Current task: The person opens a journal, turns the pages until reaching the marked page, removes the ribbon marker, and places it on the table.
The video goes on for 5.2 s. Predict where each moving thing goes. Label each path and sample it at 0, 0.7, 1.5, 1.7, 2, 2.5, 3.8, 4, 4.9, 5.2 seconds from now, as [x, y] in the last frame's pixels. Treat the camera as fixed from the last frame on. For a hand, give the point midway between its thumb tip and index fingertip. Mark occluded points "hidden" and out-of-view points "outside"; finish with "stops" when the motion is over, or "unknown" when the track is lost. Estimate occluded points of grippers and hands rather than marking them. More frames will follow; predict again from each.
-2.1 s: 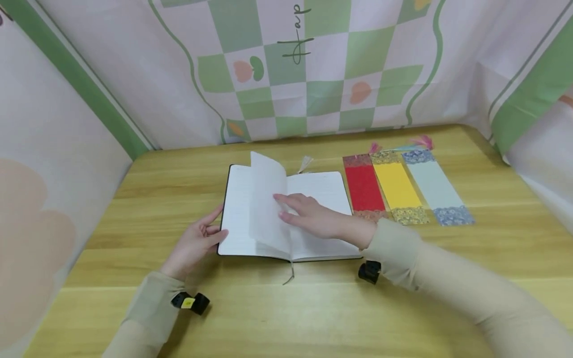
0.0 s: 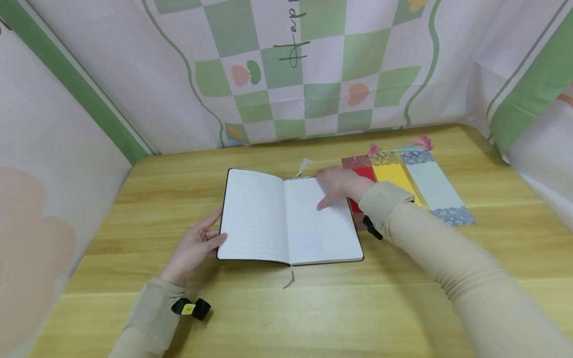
right hand: [328, 191] [329, 191] [340, 187] [341, 184] [327, 183] [287, 222] [298, 231] [312, 220] [326, 194] [327, 191]

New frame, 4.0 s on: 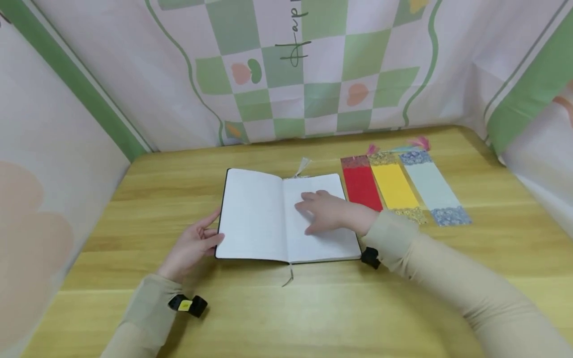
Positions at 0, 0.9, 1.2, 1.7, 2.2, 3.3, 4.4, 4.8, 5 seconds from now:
right hand: [311, 219] [325, 193] [326, 190] [328, 194] [332, 203] [307, 198] [271, 239] stops

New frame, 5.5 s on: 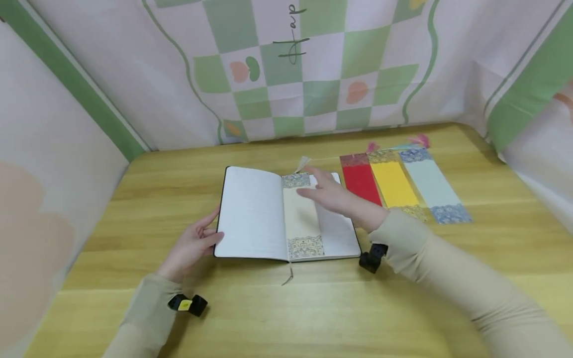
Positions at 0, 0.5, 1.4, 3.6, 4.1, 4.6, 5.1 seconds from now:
cream bookmark with tassel: [301, 215] [301, 215] [292, 216] hidden [468, 183] stops
right hand: [311, 180] [331, 183] [316, 192] unknown

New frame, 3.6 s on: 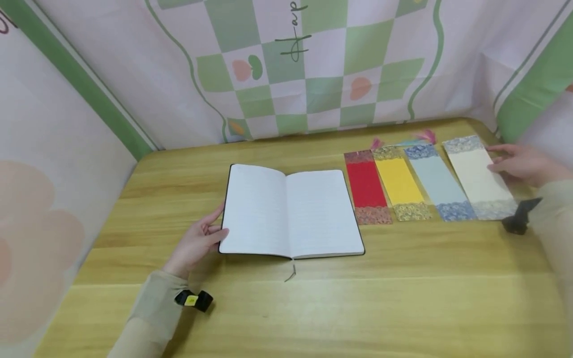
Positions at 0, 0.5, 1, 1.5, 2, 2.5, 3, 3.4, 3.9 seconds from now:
black-covered journal: [289, 214] [289, 214] [289, 213] [289, 214] [290, 212] [303, 215] [302, 213] [313, 211] [324, 207]
left hand: [239, 216] [238, 216] [240, 217] [241, 216] [246, 208] [278, 200] [282, 192] [296, 198] [303, 210]

